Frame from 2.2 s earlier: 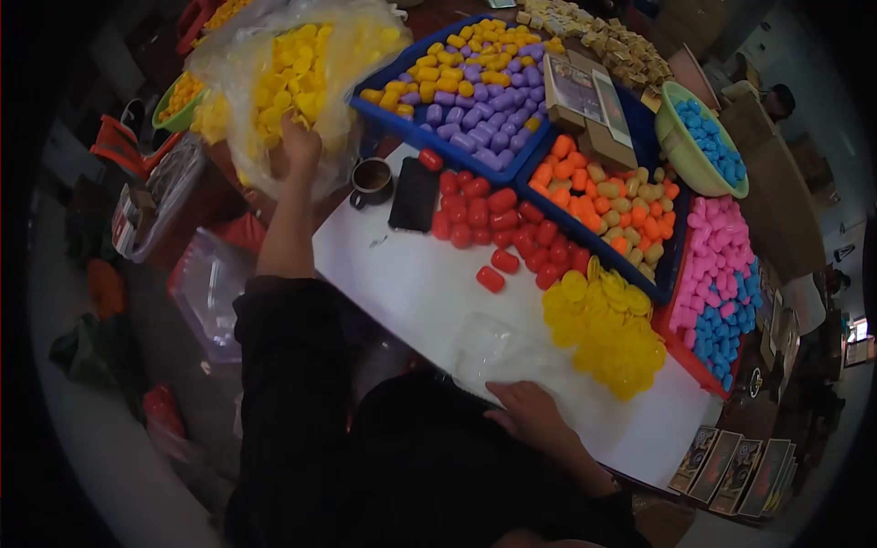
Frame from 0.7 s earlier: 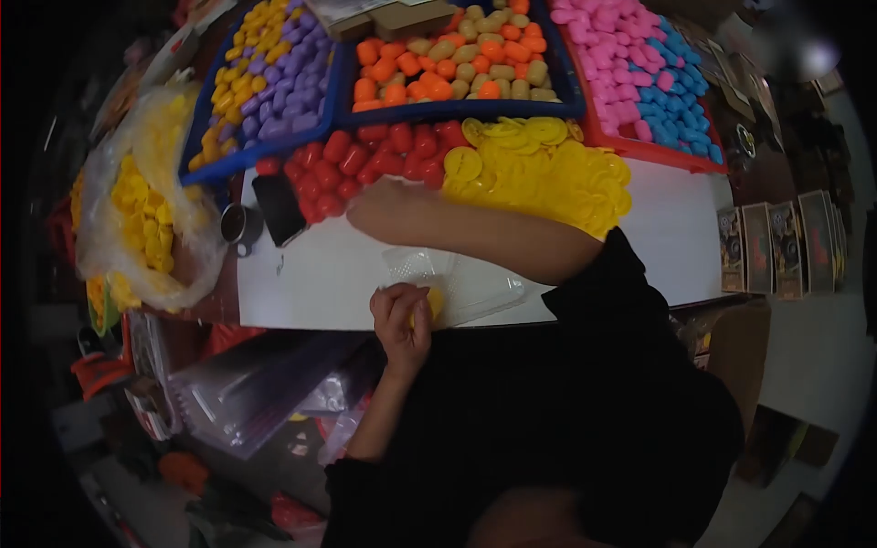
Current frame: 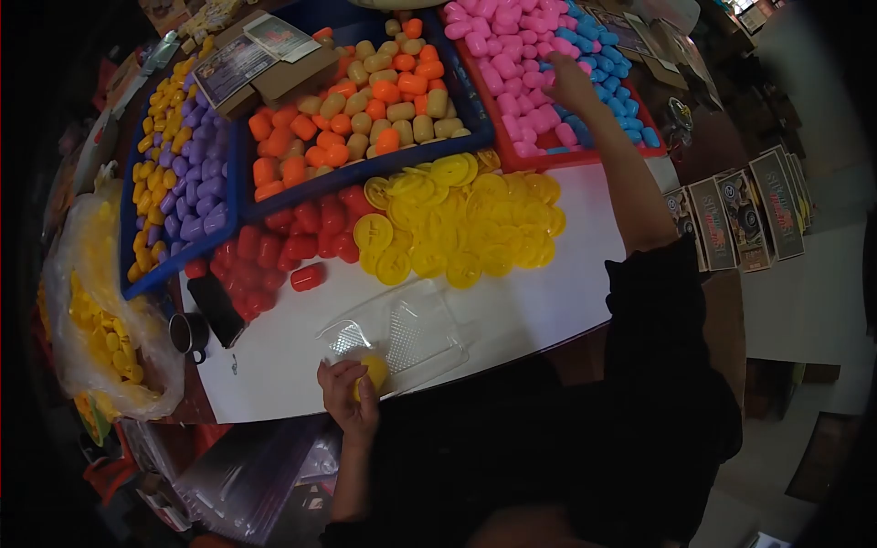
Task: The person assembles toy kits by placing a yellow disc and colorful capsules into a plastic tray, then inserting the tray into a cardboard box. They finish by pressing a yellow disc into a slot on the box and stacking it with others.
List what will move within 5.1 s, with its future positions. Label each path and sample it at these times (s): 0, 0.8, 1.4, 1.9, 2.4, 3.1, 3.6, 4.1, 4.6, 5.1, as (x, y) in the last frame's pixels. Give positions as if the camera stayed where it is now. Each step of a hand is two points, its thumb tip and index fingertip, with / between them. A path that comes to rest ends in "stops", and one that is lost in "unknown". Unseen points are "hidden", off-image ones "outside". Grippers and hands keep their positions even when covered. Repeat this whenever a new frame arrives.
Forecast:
clear plastic tray: (395, 338) (393, 341) (388, 331) (392, 335) (392, 335) (392, 335) (392, 335) (370, 352) (347, 365) (347, 365)
yellow capsule: hidden hidden hidden hidden hidden (326, 319) (354, 360) stops
purple capsule: hidden hidden hidden hidden hidden (307, 348) (320, 316) (342, 325) (362, 332) (362, 332)
tan capsule: hidden hidden hidden hidden hidden (370, 229) (378, 360) stops
orange capsule: hidden hidden hidden hidden hidden (433, 200) (441, 322) (417, 336) (402, 345) (402, 345)
printed cardboard toy box: (260, 58) (260, 58) (260, 58) (260, 58) (260, 58) (260, 58) (260, 58) (260, 58) (245, 60) (356, 100)
left hand: (364, 377)/(362, 371) (355, 377)/(355, 372) (357, 365)/(355, 359) (175, 231)/(145, 221) (175, 216)/(164, 210) (330, 330)/(322, 295) (293, 291)/(306, 276) (390, 340)/(383, 320) (316, 310)/(308, 302) (356, 188)/(284, 122)
right hand: (539, 81)/(544, 62) (591, 138)/(577, 128) (425, 373)/(384, 360) (450, 374)/(398, 327) (398, 103)/(378, 76) (395, 217)/(381, 181) (449, 339)/(436, 312) (433, 377)/(427, 324) (282, 68)/(317, 40) (485, 164)/(502, 114)

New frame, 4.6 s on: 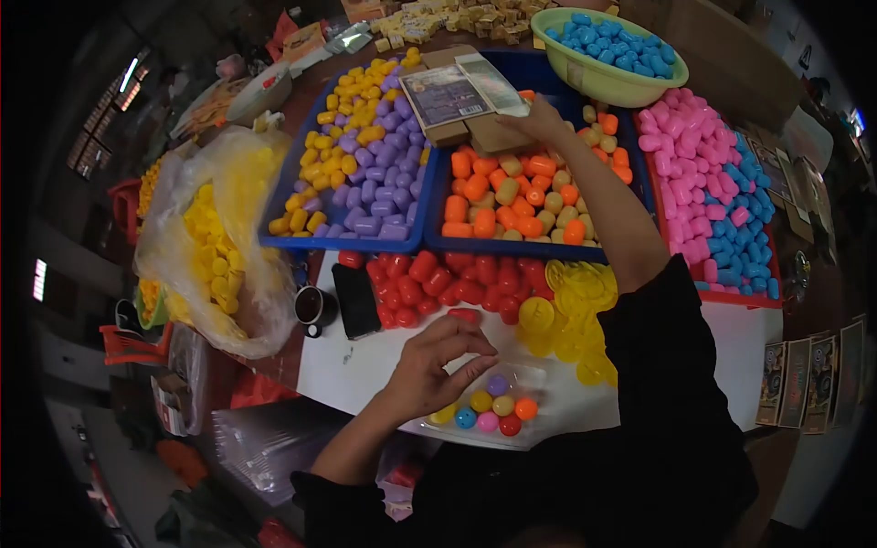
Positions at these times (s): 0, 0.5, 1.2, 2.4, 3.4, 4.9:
clear plastic tray: (491, 397) (491, 397) (491, 397) (491, 397) (502, 417) hidden
yellow plastic cup: (443, 411) (443, 411) (443, 411) (443, 411) hidden (484, 434)
printed cardboard toy box: (463, 96) (608, 213) (654, 440) (707, 447) (600, 433) (556, 431)
left hand: (489, 360)/(487, 351) (573, 282)/(535, 200) (614, 469)/(634, 406) (596, 448)/(584, 379) (467, 441)/(503, 362) (473, 430)/(480, 427)
right hand: (498, 121)/(530, 106) (663, 297)/(684, 257) (650, 459)/(688, 447) (736, 490)/(779, 408) (561, 445)/(559, 438) (506, 458)/(504, 443)

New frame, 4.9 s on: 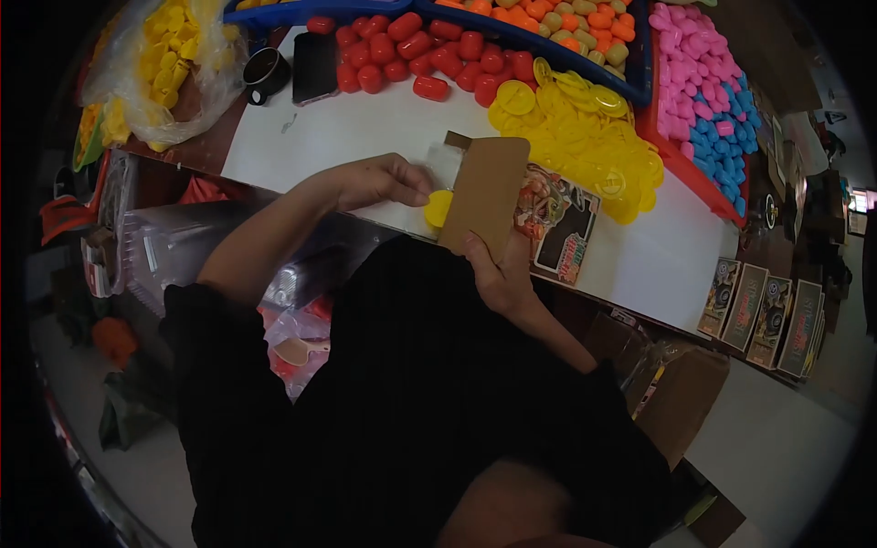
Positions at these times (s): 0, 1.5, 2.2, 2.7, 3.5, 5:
printed cardboard toy box: (528, 216) (517, 197) (524, 197) (528, 195) (524, 194) hidden
left hand: (425, 205)/(432, 207) (492, 252)/(512, 218) (494, 257)/(517, 221) (494, 258)/(510, 226) unknown
right hand: (464, 238)/(462, 221) (542, 192)/(556, 177) (551, 194)/(571, 191) (556, 194)/(569, 184) (558, 194)/(570, 184) (538, 204)/(558, 176)

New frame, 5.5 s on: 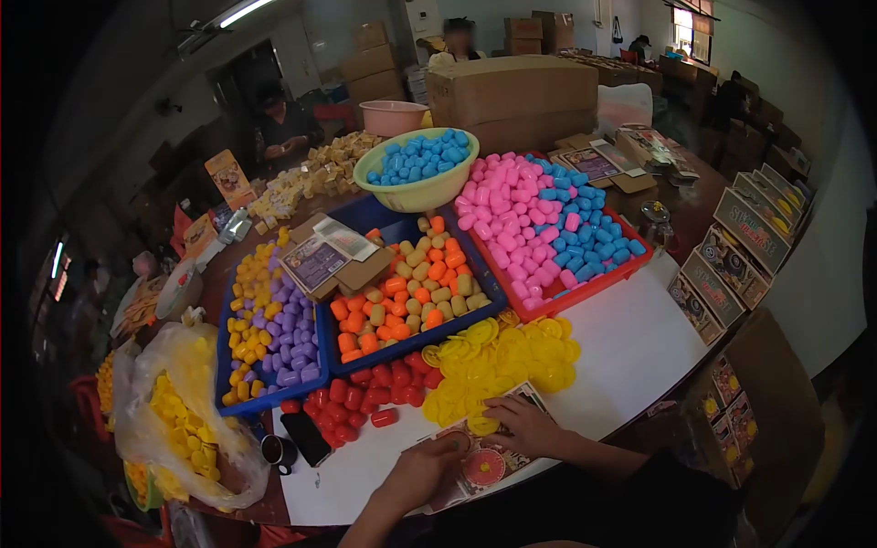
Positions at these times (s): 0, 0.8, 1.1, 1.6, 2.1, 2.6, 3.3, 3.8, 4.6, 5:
printed cardboard toy box: (480, 449) (475, 455) (483, 454) (455, 459) (434, 487) (439, 489) (454, 477) (471, 476) (451, 465) (429, 484)
yellow plastic disc: (482, 422) (472, 432) (480, 436) (470, 429) (456, 479) (453, 489) (461, 485) (474, 487) (458, 479) (449, 481)
left hand: (462, 470)/(467, 453) (479, 487)/(475, 469) (481, 479)/(484, 456) (468, 484)/(468, 456) (463, 484)/(445, 429) (463, 483)/(447, 434) (464, 473)/(458, 457) (464, 476)/(459, 455) (441, 464)/(406, 428) (432, 470)/(410, 427)
right hand: (487, 440)/(486, 414) (481, 444)/(477, 421) (482, 448)/(480, 424) (494, 437)/(493, 412) (494, 466)/(491, 443) (490, 478)/(478, 451) (498, 472)/(486, 459) (497, 470)/(485, 455) (502, 482)/(470, 460) (509, 489)/(498, 471)

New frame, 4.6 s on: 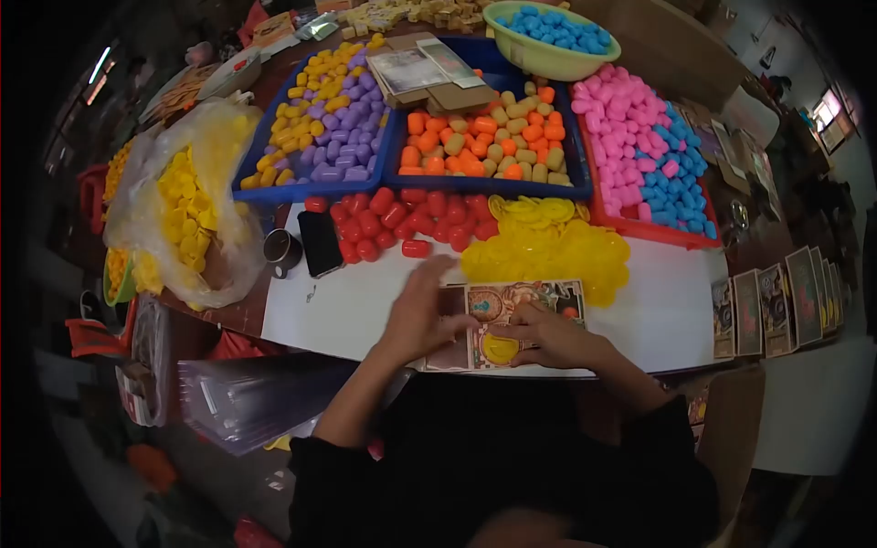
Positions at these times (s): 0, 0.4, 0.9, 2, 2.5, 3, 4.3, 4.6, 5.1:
printed cardboard toy box: (502, 326) (540, 334) (600, 300) (573, 307) (704, 325) (709, 319) stops
yellow plastic disc: (500, 345) (568, 339) hidden hidden (707, 304) (712, 295) stops
clear plastic tray: hidden hidden hidden hidden hidden hidden (447, 352) (453, 345) (478, 332)
left hand: (465, 322)/(450, 267) (482, 323)/(470, 265) (572, 292)/(561, 251) (537, 325)/(549, 318) (237, 382)/(215, 372) (224, 438)/(212, 431) (368, 358)/(384, 368) (398, 365)/(390, 349) (213, 209)/(190, 188)
right hand: (513, 370)/(495, 331) (535, 380)/(543, 355) (633, 318)/(643, 290) (580, 358)/(618, 301) (692, 341)/(703, 318) (666, 316)/(685, 296) (751, 306)/(812, 305) (595, 363)/(631, 311) (496, 382)/(483, 352)

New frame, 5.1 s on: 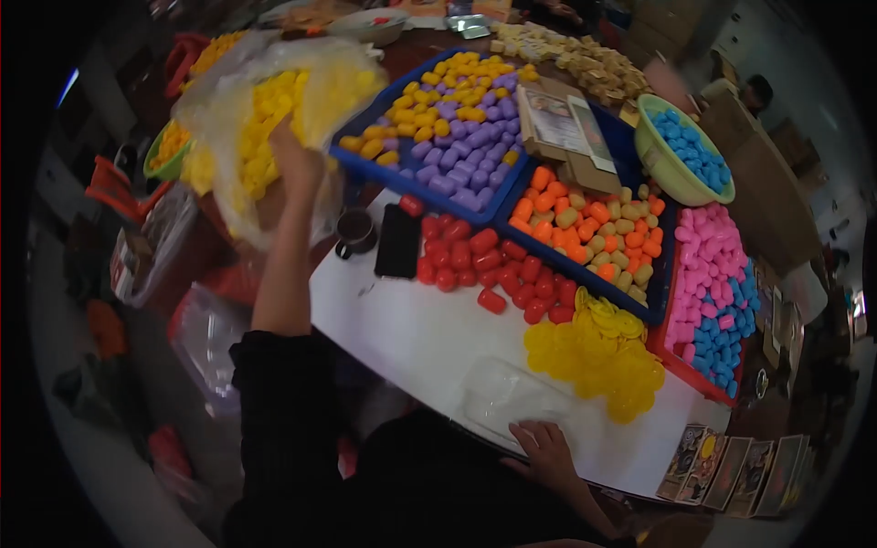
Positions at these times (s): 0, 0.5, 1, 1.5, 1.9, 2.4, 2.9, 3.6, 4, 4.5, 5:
clear plastic tray: (515, 406) (513, 401) (514, 402) (502, 396) (510, 394) (514, 391) (512, 391) (509, 387) (510, 390) (511, 385) (519, 385)
yellow plastic cup: hidden hidden hidden (494, 370) (479, 397) (485, 402) (490, 397) (489, 398) (480, 396) (478, 391) (489, 391)
red capsule: (491, 301) (491, 301) (491, 301) (491, 301) (493, 302) (530, 288) hidden hidden hidden hidden (543, 417)
blue capsule: hidden hidden hidden hidden hidden hidden hidden hidden (724, 306) (503, 405) (509, 402)
left hand: (307, 152)/(294, 117) (282, 171)/(280, 163) (268, 161)/(256, 163) (458, 339)/(468, 334) (470, 388)/(476, 380) (471, 392)/(489, 388) (482, 400)/(482, 388) (481, 394)/(475, 384) (472, 390)/(469, 379) (477, 387)/(481, 374) (467, 169)/(467, 142)
right hand: (509, 456)/(513, 426) (510, 453)/(510, 433) (518, 457)/(517, 442) (510, 441)/(511, 425) (517, 352)/(523, 334) (556, 311)/(561, 289) (680, 283)/(690, 268) (709, 316)/(711, 314) (715, 317)/(724, 306) (516, 431)/(506, 399) (538, 437)/(537, 388)

